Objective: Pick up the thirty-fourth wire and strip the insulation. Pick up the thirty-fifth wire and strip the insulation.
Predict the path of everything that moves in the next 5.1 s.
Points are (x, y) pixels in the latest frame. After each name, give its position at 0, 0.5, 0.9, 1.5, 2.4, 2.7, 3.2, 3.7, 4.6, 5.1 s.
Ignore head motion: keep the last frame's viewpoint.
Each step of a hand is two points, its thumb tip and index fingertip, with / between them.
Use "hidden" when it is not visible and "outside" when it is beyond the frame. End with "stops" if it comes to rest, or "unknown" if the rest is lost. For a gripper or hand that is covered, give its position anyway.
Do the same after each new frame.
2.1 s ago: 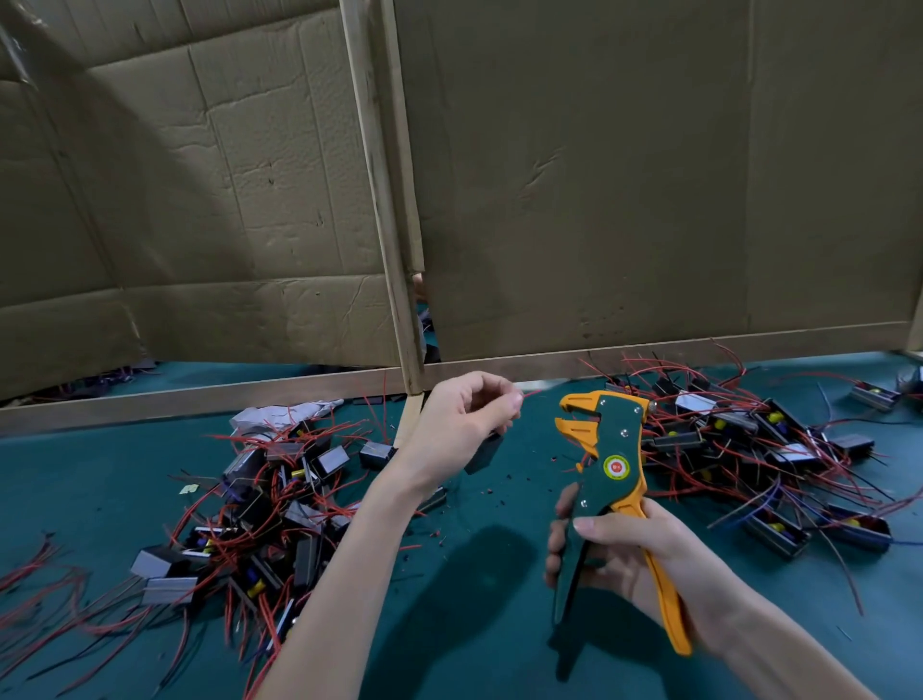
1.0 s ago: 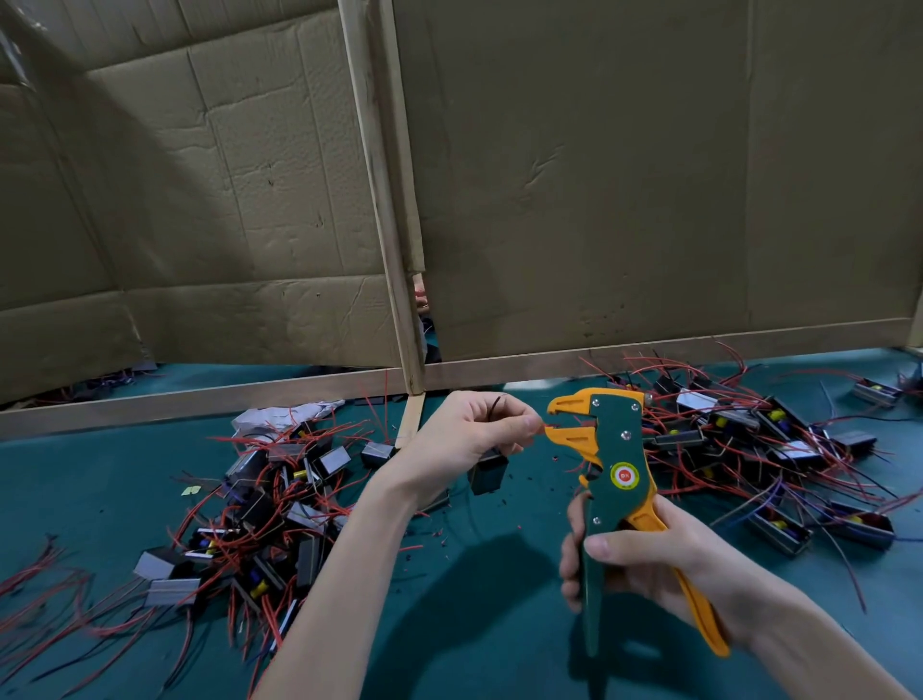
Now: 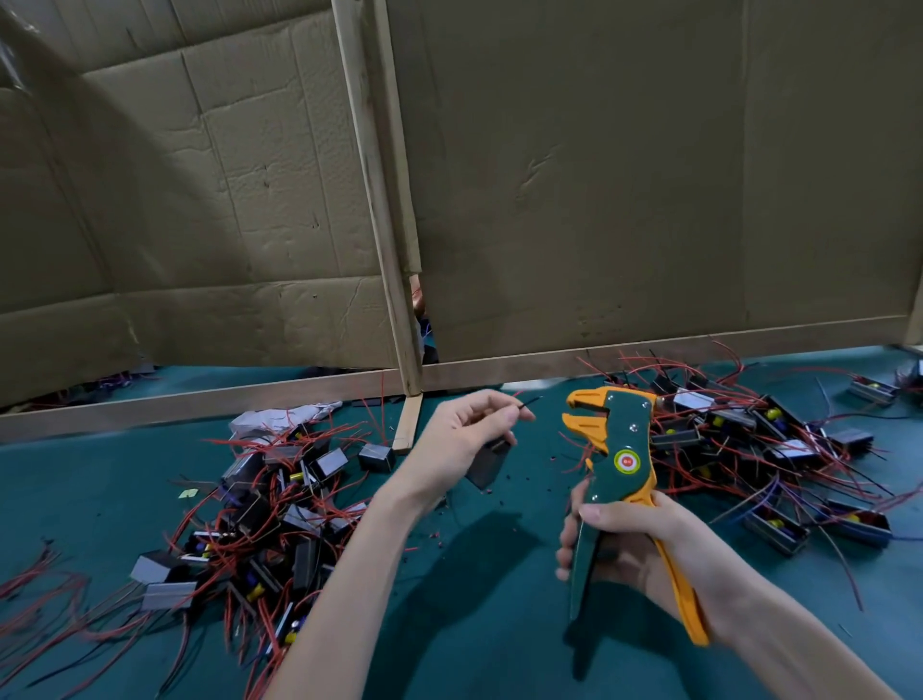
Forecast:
green and orange wire stripper: (622, 478) (613, 489) (614, 495) (615, 489) (621, 489) (619, 492) (609, 492) (603, 490) (606, 495) (610, 498)
small black module with wires: (487, 465) (485, 476) (479, 478) (508, 409) hidden hidden hidden hidden hidden hidden
small black module with wires: (436, 502) (436, 502) (436, 502) hidden hidden (463, 470) (473, 437) (478, 471) (486, 482) (488, 482)
left hand: (517, 410)/(530, 418) (533, 421)/(539, 443) (533, 424)/(535, 448) (524, 365)/(539, 373) (449, 447)/(436, 453) (471, 425)/(470, 415) (496, 392)/(496, 389) (513, 423)/(518, 423) (527, 431)/(529, 443) (517, 421)/(516, 432)
right hand: (573, 531)/(562, 520) (575, 557)/(557, 542) (559, 552)/(570, 561) (564, 531)/(560, 527) (578, 533)/(568, 528) (577, 534)/(567, 526) (568, 537)/(558, 534) (569, 557)/(547, 541) (565, 565)/(553, 550) (544, 552)/(568, 572)

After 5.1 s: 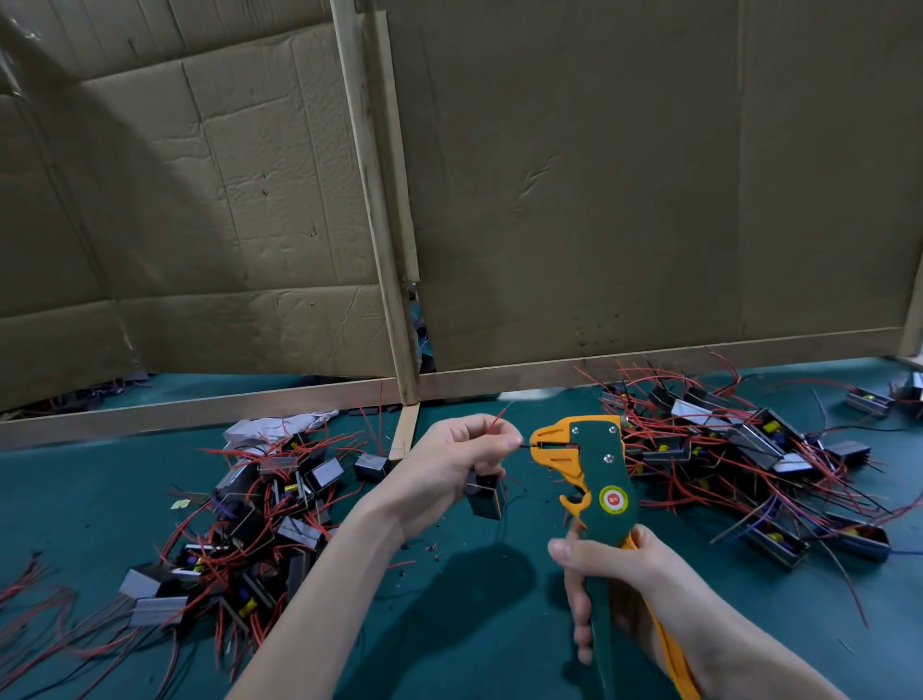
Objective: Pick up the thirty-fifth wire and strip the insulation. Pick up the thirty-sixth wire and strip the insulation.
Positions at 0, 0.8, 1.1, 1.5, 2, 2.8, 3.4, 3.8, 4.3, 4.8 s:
green and orange wire stripper: (610, 514) (608, 507) (604, 512) (599, 521) (600, 512) (605, 510) (615, 505) (633, 495) stops
small black module with wires: (486, 497) (478, 482) (471, 494) (457, 498) (491, 426) hidden hidden hidden hidden hidden
small black module with wires: (371, 468) (371, 468) (371, 468) (371, 468) (371, 468) (436, 498) (492, 524) (435, 514) stops
left hand: (516, 433)/(515, 445) (526, 437)/(533, 446) (527, 444)/(534, 458) (517, 456)/(526, 465) (513, 378)/(524, 378) (394, 457)/(383, 443) (440, 501)/(482, 504) (416, 463)/(435, 471) (485, 434)/(505, 425) (468, 513)/(469, 510)
right hand: (544, 569)/(567, 589) (567, 581)/(549, 558) (562, 593)/(552, 571) (537, 582)/(565, 597) (555, 574)/(547, 559) (566, 557)/(555, 551) (575, 548)/(563, 538) (589, 532)/(575, 527) stops

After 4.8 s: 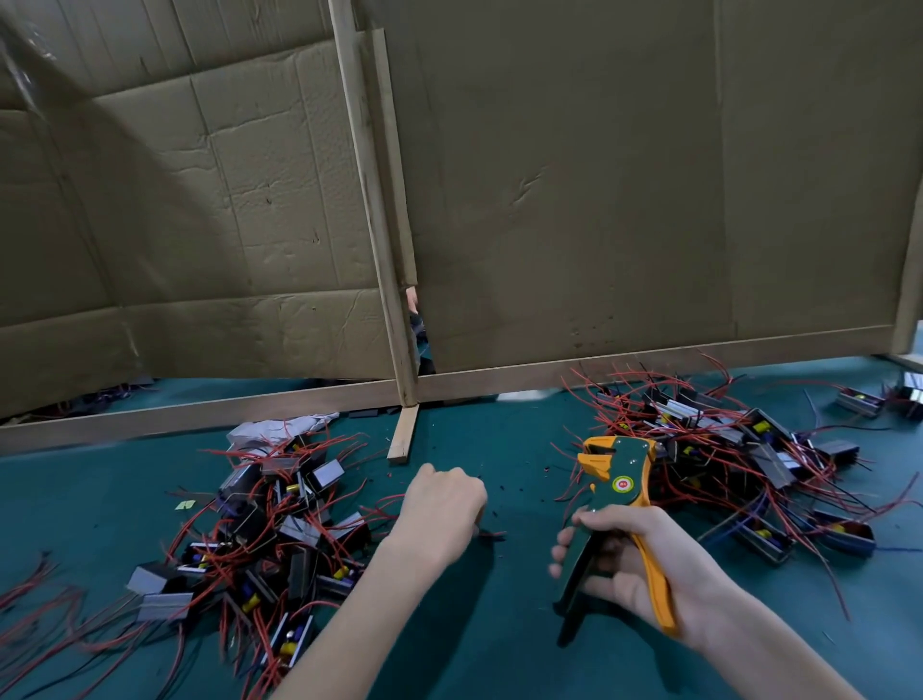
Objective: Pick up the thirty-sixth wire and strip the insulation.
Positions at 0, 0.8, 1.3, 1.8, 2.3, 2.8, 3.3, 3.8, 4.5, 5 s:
green and orange wire stripper: (619, 495) (620, 495) (604, 499) (590, 503) (603, 497) (601, 498) (595, 500) (587, 507) (590, 515) (605, 490)
small black module with wires: (425, 511) (418, 511) hidden hidden hidden (457, 533) (455, 499) (465, 502) (464, 516) (456, 500)
left hand: (465, 511)/(465, 508) (466, 520)/(475, 511) (463, 430)/(463, 442) (476, 434)/(486, 456) (500, 519)/(486, 504) (506, 509)/(488, 494) (487, 447)/(493, 445) (520, 439)/(518, 449) (508, 436)/(505, 448) (482, 421)/(513, 446)
right hand: (576, 532)/(562, 524) (576, 530)/(564, 523) (564, 541)/(554, 534) (554, 561)/(542, 549) (565, 543)/(550, 537) (565, 542)/(551, 537) (559, 558)/(546, 547) (550, 573)/(537, 555) (527, 568)/(564, 594) (559, 538)/(548, 526)

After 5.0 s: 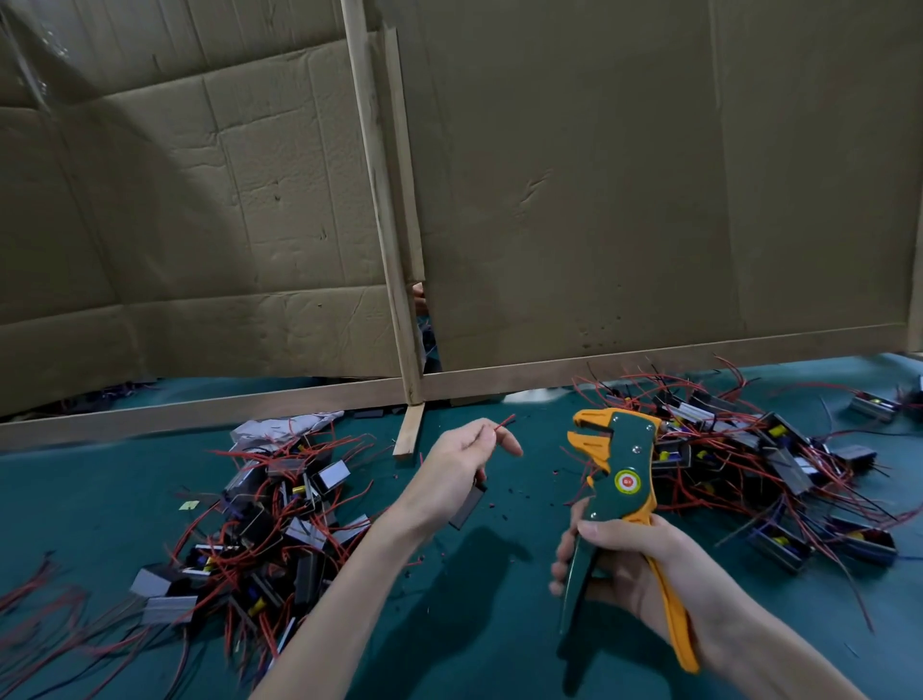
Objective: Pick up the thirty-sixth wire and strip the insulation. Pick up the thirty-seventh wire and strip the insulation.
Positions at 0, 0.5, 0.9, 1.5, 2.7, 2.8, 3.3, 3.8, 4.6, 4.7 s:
green and orange wire stripper: (622, 497) (609, 511) (604, 522) (611, 523) (595, 518) (594, 517) (603, 506) (605, 495) stops
small black module with wires: (467, 505) (477, 497) (464, 508) (475, 516) (705, 406) stops
small black module with long wires: hidden hidden hidden hidden hidden hidden (403, 409) (470, 438) (494, 462) (490, 466)
left hand: (493, 424)/(525, 450) (524, 439)/(528, 442) (529, 451)/(530, 462) (525, 458)/(535, 469) (346, 502)/(357, 499) (348, 533)/(354, 514) (428, 406)/(437, 386) (460, 422)/(496, 416) (517, 420)/(524, 427) (518, 427)/(521, 431)
right hand: (575, 545)/(562, 533) (564, 582)/(552, 558) (561, 606)/(552, 582) (546, 574)/(560, 583) (582, 556)/(554, 545) (582, 558)/(554, 545) (585, 540)/(558, 525) (586, 530)/(559, 514) (578, 562)/(554, 529) (574, 555)/(552, 527)

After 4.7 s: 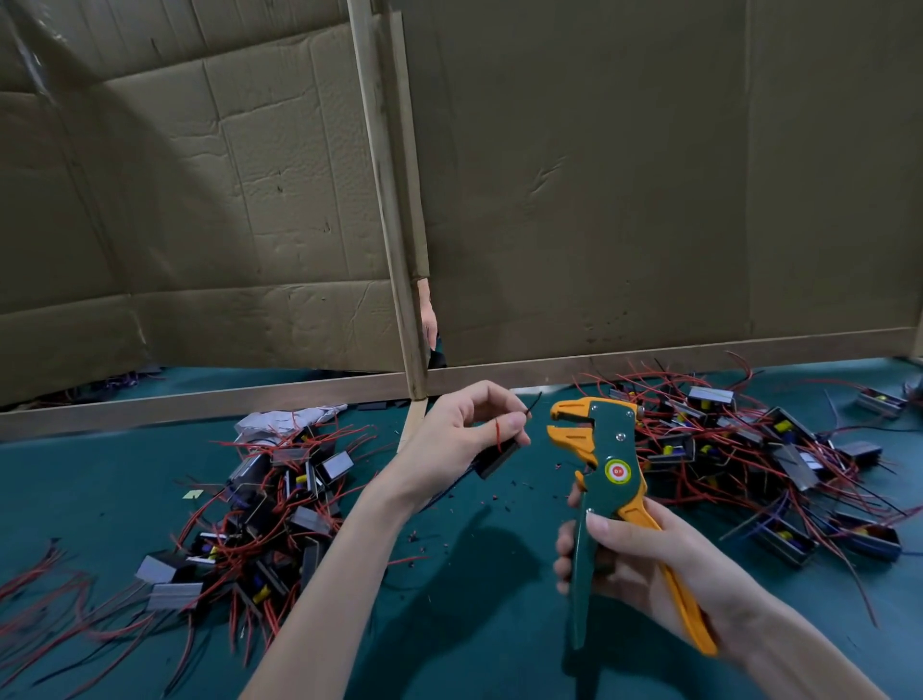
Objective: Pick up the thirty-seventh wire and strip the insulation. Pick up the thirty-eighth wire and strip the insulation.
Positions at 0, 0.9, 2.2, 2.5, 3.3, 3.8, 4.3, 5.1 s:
green and orange wire stripper: (613, 486) (607, 503) (624, 486) (625, 486) (613, 492) (627, 495) (631, 494) (625, 499)
small black module with long wires: (495, 456) (476, 471) (496, 415) (497, 416) (484, 473) (568, 400) (733, 382) (733, 382)
small black module with wires: (337, 466) (337, 466) (337, 466) (337, 466) (337, 466) (337, 466) (337, 466) (417, 421)
left hand: (524, 417)/(526, 422) (523, 435)/(525, 452) (545, 397)/(532, 420) (549, 402)/(549, 426) (523, 427)/(528, 450) (593, 336)/(604, 348) (645, 382)/(602, 341) (423, 427)/(415, 412)
right hand: (579, 544)/(557, 517) (555, 567)/(562, 562) (582, 555)/(563, 527) (588, 553)/(566, 529) (566, 544)/(556, 534) (590, 532)/(575, 525) (593, 533)/(576, 522) (590, 536)/(574, 532)

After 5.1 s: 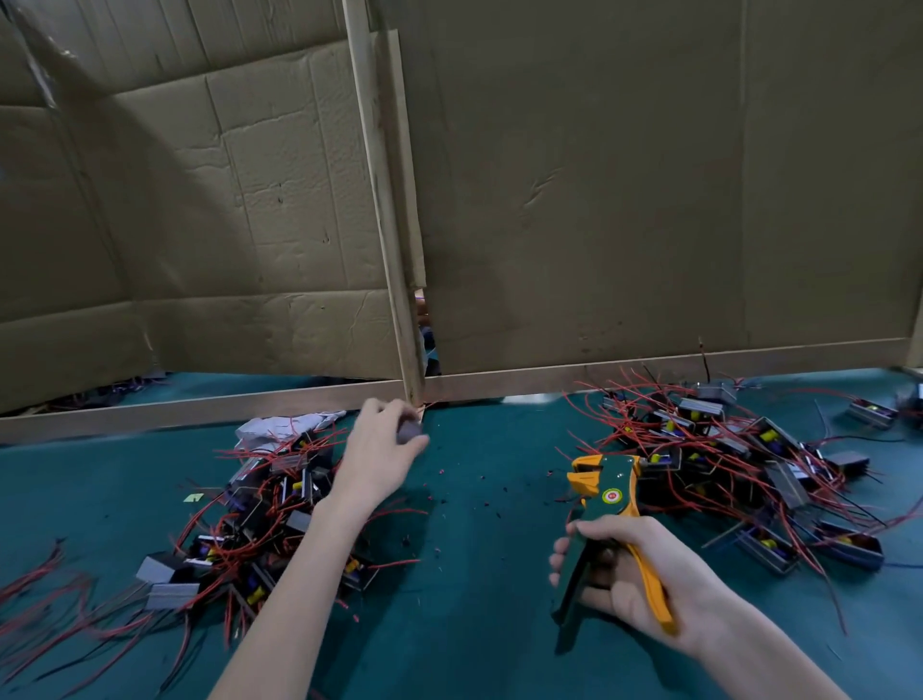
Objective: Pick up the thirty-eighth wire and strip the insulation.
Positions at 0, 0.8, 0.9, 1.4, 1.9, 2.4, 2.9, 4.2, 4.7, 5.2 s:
green and orange wire stripper: (609, 507) (610, 506) (608, 507) (605, 504) (601, 497) (591, 498) (592, 501) (602, 490) (600, 496) (600, 503)
small black module with wires: (408, 429) (469, 503) (468, 501) (466, 489) (474, 475) (476, 477) (474, 478) (463, 462) (468, 473) (470, 475)
left hand: (416, 434)/(409, 419) (454, 483)/(434, 440) (461, 466)/(461, 436) (479, 466)/(472, 468) (483, 440)/(496, 434) (514, 434)/(515, 439) (518, 437)/(513, 448) (511, 414)/(513, 423) (529, 431)/(528, 438) (525, 434)/(525, 443)
right hand: (573, 542)/(559, 539) (575, 541)/(558, 536) (575, 541)/(558, 536) (571, 540)/(557, 535) (565, 542)/(549, 530) (562, 557)/(540, 537) (564, 571)/(538, 544) (566, 551)/(546, 527) (565, 557)/(544, 538) (553, 561)/(553, 558)

